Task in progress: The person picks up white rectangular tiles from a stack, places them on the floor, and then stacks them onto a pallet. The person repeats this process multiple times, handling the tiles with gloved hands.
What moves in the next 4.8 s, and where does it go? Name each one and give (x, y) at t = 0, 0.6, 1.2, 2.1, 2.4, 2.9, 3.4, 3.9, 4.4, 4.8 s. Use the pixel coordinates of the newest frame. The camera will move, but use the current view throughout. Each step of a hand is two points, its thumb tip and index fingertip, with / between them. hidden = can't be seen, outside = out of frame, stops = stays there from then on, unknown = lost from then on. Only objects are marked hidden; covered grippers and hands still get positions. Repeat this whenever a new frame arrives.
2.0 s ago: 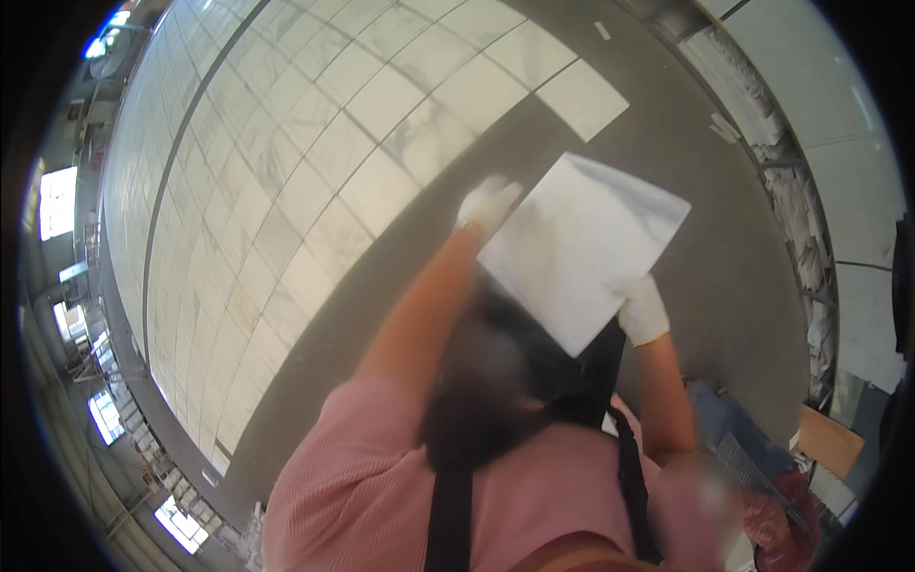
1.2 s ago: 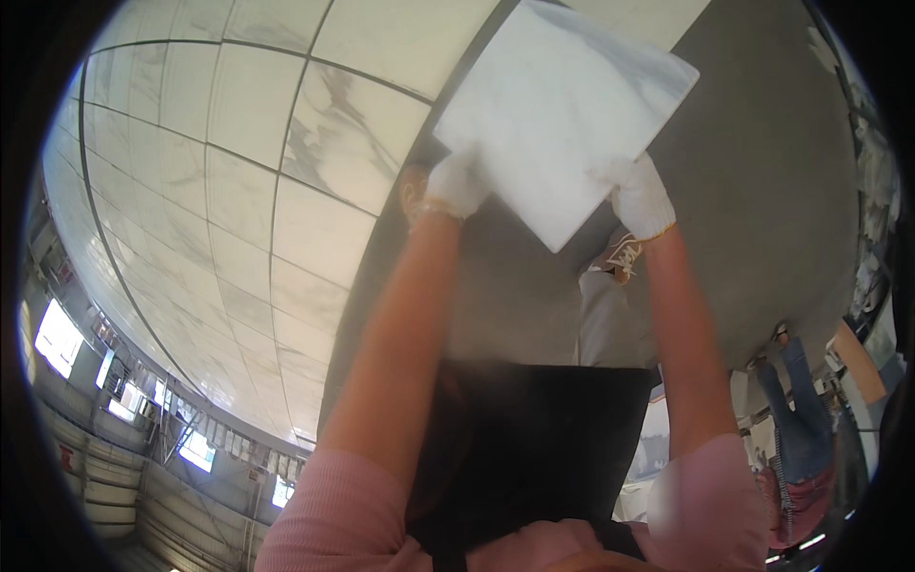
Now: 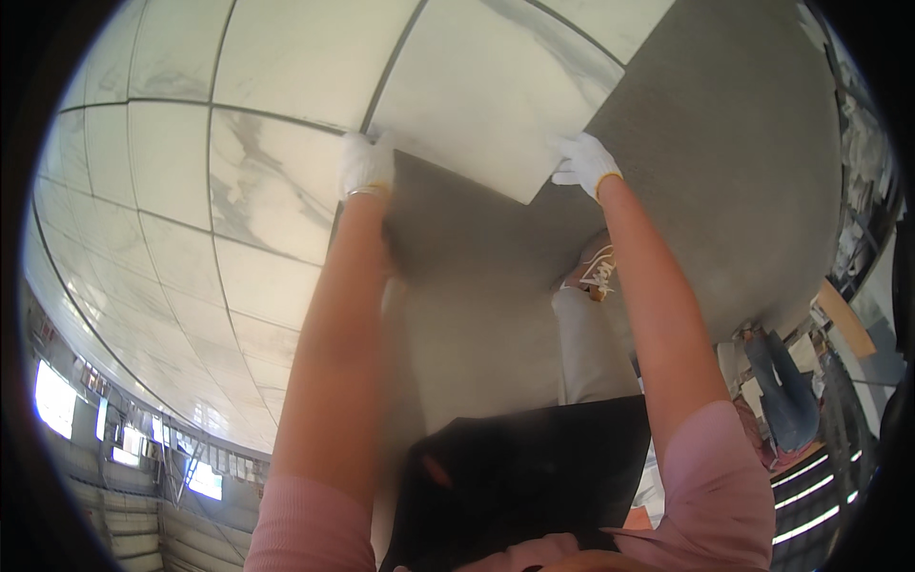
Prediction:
left hand: (393, 135)/(367, 141) (389, 136)/(368, 125) (398, 140)/(372, 125) (328, 398)/(317, 377) (186, 397)/(181, 365) (252, 446)/(247, 418) (363, 486)/(355, 499) (583, 388)/(591, 376) (691, 457)/(692, 439) (693, 464)/(692, 448)
right hand: (552, 135)/(556, 141) (544, 138)/(559, 154) (555, 152)/(565, 162) (608, 422)/(596, 436) (570, 548)/(563, 532) (534, 526)/(526, 519) (455, 518)/(445, 516) (470, 517)/(463, 511) (459, 499)/(457, 493) (573, 491)/(573, 487)

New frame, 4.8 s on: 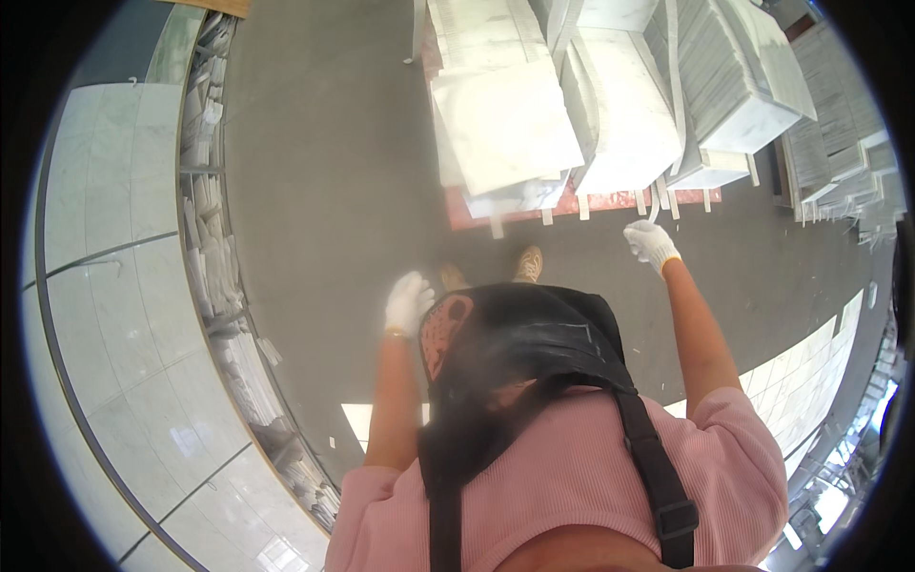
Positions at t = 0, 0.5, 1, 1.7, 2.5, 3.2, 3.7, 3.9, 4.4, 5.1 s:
white marble tile with thin grey veins: (508, 124) (508, 124) (502, 133) (511, 125) (526, 192) (490, 363) (476, 454) (475, 462) (477, 425) (475, 415)
left hand: (415, 278)/(416, 276) (456, 228)/(454, 232) (466, 219)/(464, 219) (465, 171)/(464, 183) (448, 191)/(456, 185) (488, 296)/(490, 291) (501, 436)/(506, 424) (503, 446)/(500, 434) (510, 415)/(510, 404) (499, 405)/(503, 397)
right hand: (628, 241)/(625, 242) (588, 206)/(595, 203) (557, 155)/(572, 148) (556, 118)/(555, 136) (567, 220)/(563, 233) (482, 401)/(470, 385) (450, 464)/(441, 450) (444, 472)/(437, 458) (444, 436)/(441, 427) (447, 420)/(445, 411)

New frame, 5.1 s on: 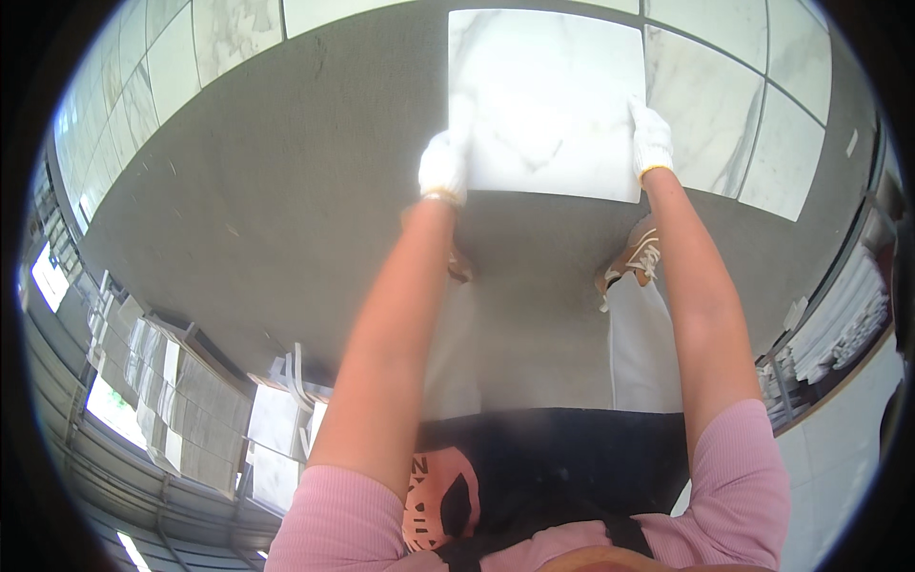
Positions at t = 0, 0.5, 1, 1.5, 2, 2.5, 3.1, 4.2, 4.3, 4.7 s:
left hand: (468, 133)/(458, 135) (466, 120)/(454, 128) (471, 124)/(458, 128) (468, 111)/(444, 115) (453, 45)/(446, 10) (459, 51)/(447, 26) (452, 71)/(451, 76) unknown
right hand: (631, 98)/(628, 104) (619, 91)/(621, 99) (622, 88)/(631, 105) (621, 90)/(628, 109) (617, 88)/(626, 107) (614, 90)/(625, 110) (645, 106)/(637, 109) unknown

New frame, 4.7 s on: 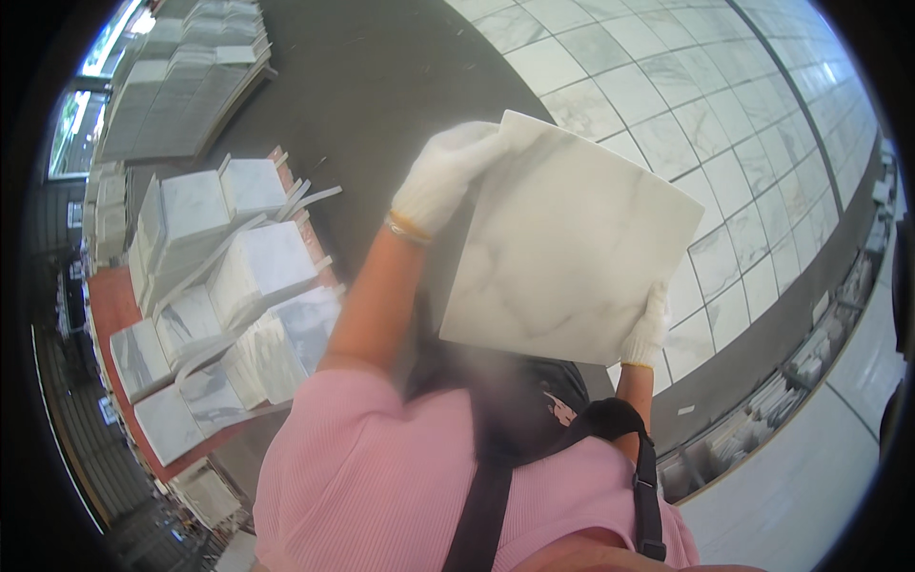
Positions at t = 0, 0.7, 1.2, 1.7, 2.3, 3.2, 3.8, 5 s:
white marble tile with thin grey veins: (569, 243) (489, 225) (429, 212) (412, 287) (357, 361) (252, 292) (223, 205) (178, 107)
left hand: (505, 142)/(512, 138) (353, 134)/(367, 128) (301, 154)/(334, 149) (280, 256)/(297, 238) (256, 371)/(260, 354) (198, 324)/(207, 311) (189, 270)/(197, 264) (151, 155)/(159, 152)
right hand: (659, 283)/(648, 272) (623, 240)/(608, 232) (532, 194)/(527, 203) (500, 245)/(496, 246) (414, 293)/(420, 286) (272, 229)/(291, 229) (231, 144)/(249, 149) (192, 74)/(198, 76)

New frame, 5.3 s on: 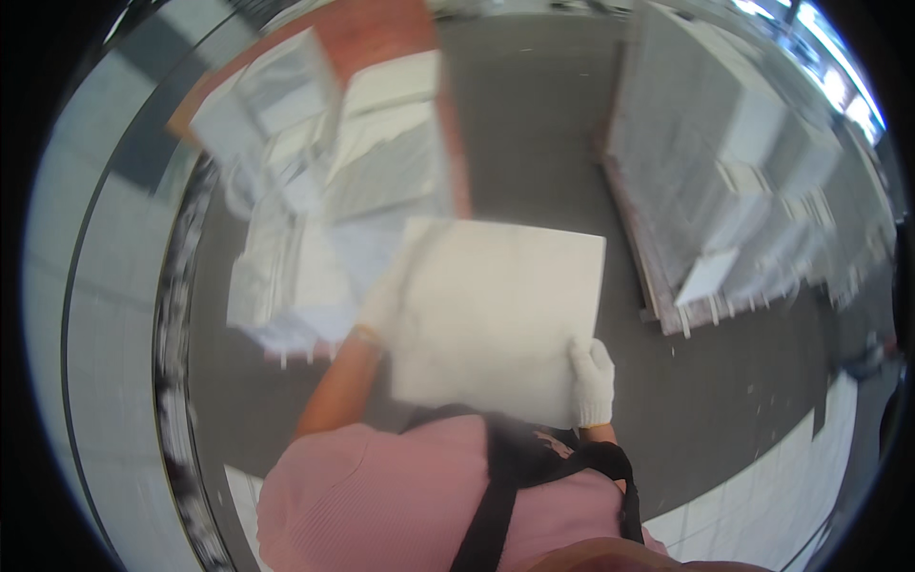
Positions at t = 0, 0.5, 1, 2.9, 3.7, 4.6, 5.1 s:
white marble tile with thin grey veins: (493, 317) (516, 229) (498, 158) (392, 93) (395, 95) (402, 102) (405, 101)
plain white marble tile: (390, 83) (390, 83) (390, 83) hidden (393, 95) (400, 99) (402, 97)
left hand: (401, 263)/(414, 256) (434, 198)/(444, 202) (425, 147)/(433, 158) (354, 114)/(353, 133) (378, 111)/(373, 136) (377, 113)/(375, 138) (361, 117)/(359, 141)
right hand: (574, 341)/(567, 347) (596, 228)/(590, 242) (567, 145)/(563, 156) (396, 68)/(396, 73) (405, 69)/(410, 76) (419, 74)/(433, 85) (424, 78)/(434, 88)

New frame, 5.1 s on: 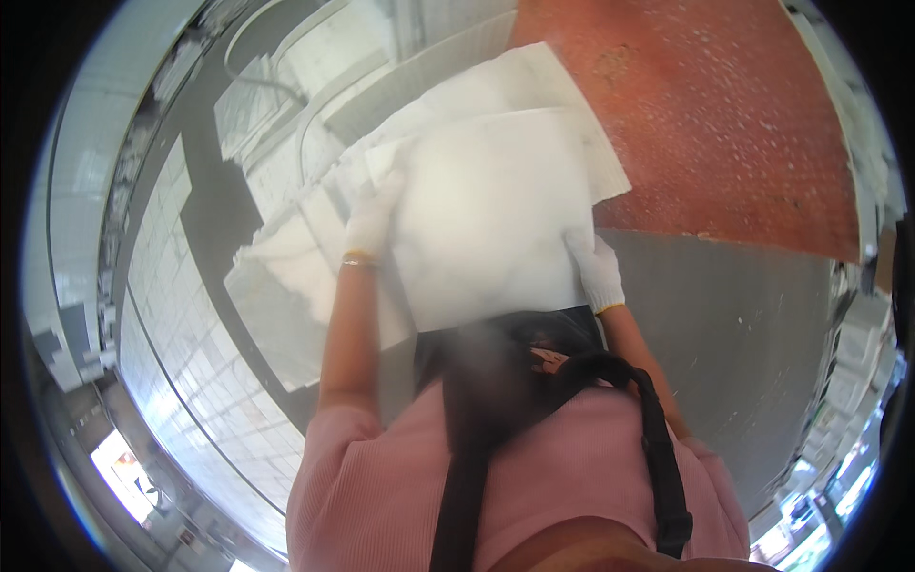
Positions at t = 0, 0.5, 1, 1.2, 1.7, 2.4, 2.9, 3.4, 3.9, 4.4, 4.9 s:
white marble tile with thin grey veins: (493, 222) (491, 229) (546, 282) (614, 331) (728, 370) (794, 364) (814, 391) (805, 429) (801, 455) (791, 480) (793, 484)
plain white marble tile: (493, 217) (491, 225) (547, 279) (616, 329) (731, 369) (795, 365) (815, 391) (806, 429) (801, 456) (790, 481) (793, 484)
left hand: (400, 180)/(381, 183) (401, 171)/(402, 151) (444, 223)/(433, 194) (593, 281)/(574, 235) (773, 363)/(773, 313) (833, 337)/(826, 321) (845, 375)/(842, 360) (831, 418)/(830, 410) (821, 440)/(823, 437) (806, 477)/(804, 476) (807, 476)/(806, 472)
right hand: (570, 232)/(571, 239) (559, 244)/(555, 242) (596, 318)/(588, 302) (641, 370)/(631, 345) (708, 398)/(697, 377) (766, 393)/(758, 383) (790, 413)/(783, 406) (787, 441)/(781, 434) (788, 471)/(780, 463) (780, 486)/(774, 479) (781, 497)/(775, 491)

